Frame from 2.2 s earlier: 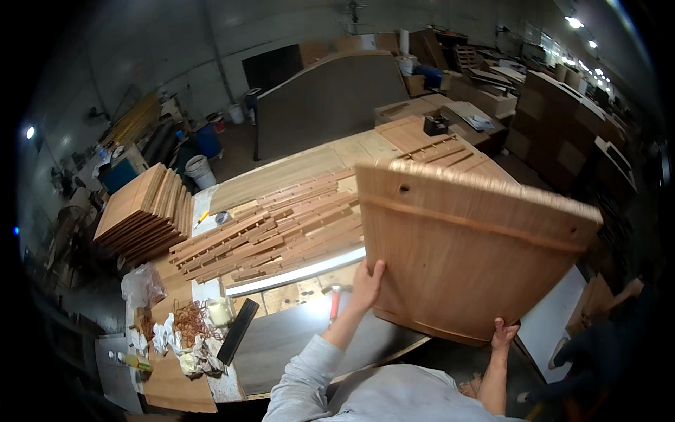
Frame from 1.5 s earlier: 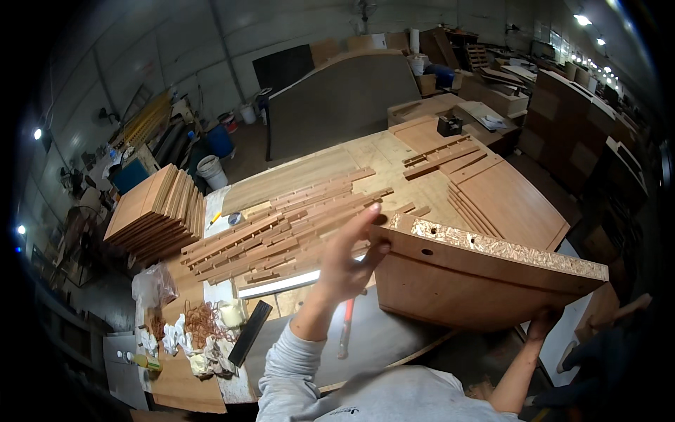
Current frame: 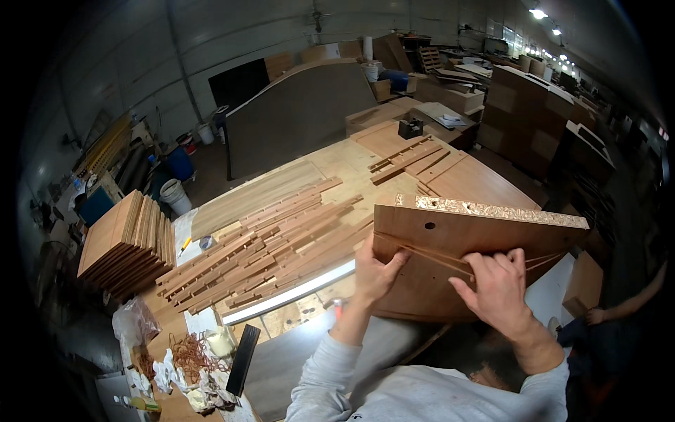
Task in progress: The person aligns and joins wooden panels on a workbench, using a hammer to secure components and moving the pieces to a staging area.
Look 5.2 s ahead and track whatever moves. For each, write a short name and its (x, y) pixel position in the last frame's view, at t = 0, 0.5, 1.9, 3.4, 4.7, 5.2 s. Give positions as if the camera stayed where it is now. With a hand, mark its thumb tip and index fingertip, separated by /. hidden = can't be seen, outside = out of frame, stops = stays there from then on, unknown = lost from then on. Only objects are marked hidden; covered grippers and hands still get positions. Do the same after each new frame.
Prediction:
wooden panel with chipboard edge: (469, 258) (458, 265) (427, 264) (444, 283) (426, 295) (407, 272)
brown rubber band: (464, 268) hidden (366, 296) hidden hidden hidden
brown rubber band: hidden hidden hidden (406, 257) (389, 266) (263, 303)
left hand: (410, 249)/(395, 231) (400, 250)/(382, 228) (349, 286)/(354, 284) (363, 282)/(345, 275) (400, 279)/(395, 284) (269, 291)/(273, 305)
right hand: (462, 281)/(471, 261) (463, 109)/(471, 127) (447, 211)/(457, 178) (582, 259)/(575, 250) (423, 285)/(434, 268) (465, 274)/(478, 251)

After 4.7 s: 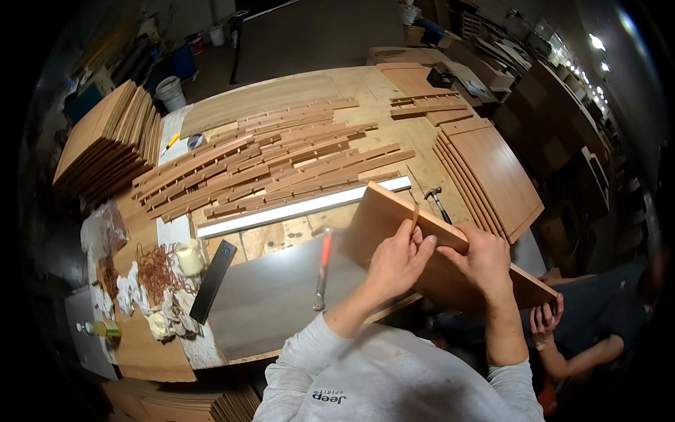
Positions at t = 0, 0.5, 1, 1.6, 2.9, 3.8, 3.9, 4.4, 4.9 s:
wooden panel with chipboard edge: (443, 258) (440, 229) (459, 181) (489, 239) (466, 213) (457, 224) (463, 227) (471, 234) (483, 224)
claw hammer with orange handle: (324, 266) (324, 266) (324, 266) (324, 266) (324, 266) (404, 309) (460, 319) (593, 236) (596, 207)
brown rubber band: (416, 215) (250, 222) hidden hidden hidden hidden hidden hidden hidden
left hand: (425, 234)/(414, 237) (261, 209)/(262, 227) (140, 277)/(131, 278) (333, 245)/(329, 233) (391, 165)/(400, 160) (372, 169)/(386, 163) (377, 172)/(387, 168) (377, 203)/(375, 192) (224, 291)/(208, 273)
right hand: (445, 247)/(459, 232) (503, 253)/(515, 233) (570, 247)/(577, 232) (531, 324)/(537, 305) (525, 315)/(520, 316) (395, 319)/(404, 316) (438, 328)/(446, 322) (576, 264)/(591, 245) unknown

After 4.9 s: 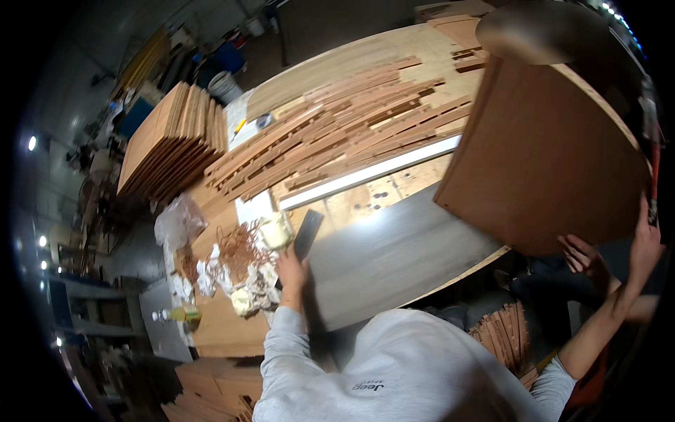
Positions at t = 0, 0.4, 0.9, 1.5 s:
wooden panel with chipboard edge: (560, 154) (570, 140) (599, 177) (611, 194)
claw hammer with orange handle: (643, 131) (640, 110) hidden hidden
flat black block: (302, 243) (318, 199) (599, 65) hidden
left hand: (307, 260)/(291, 244) (314, 228)/(302, 201) (515, 147)/(502, 54) (643, 185)/(652, 140)

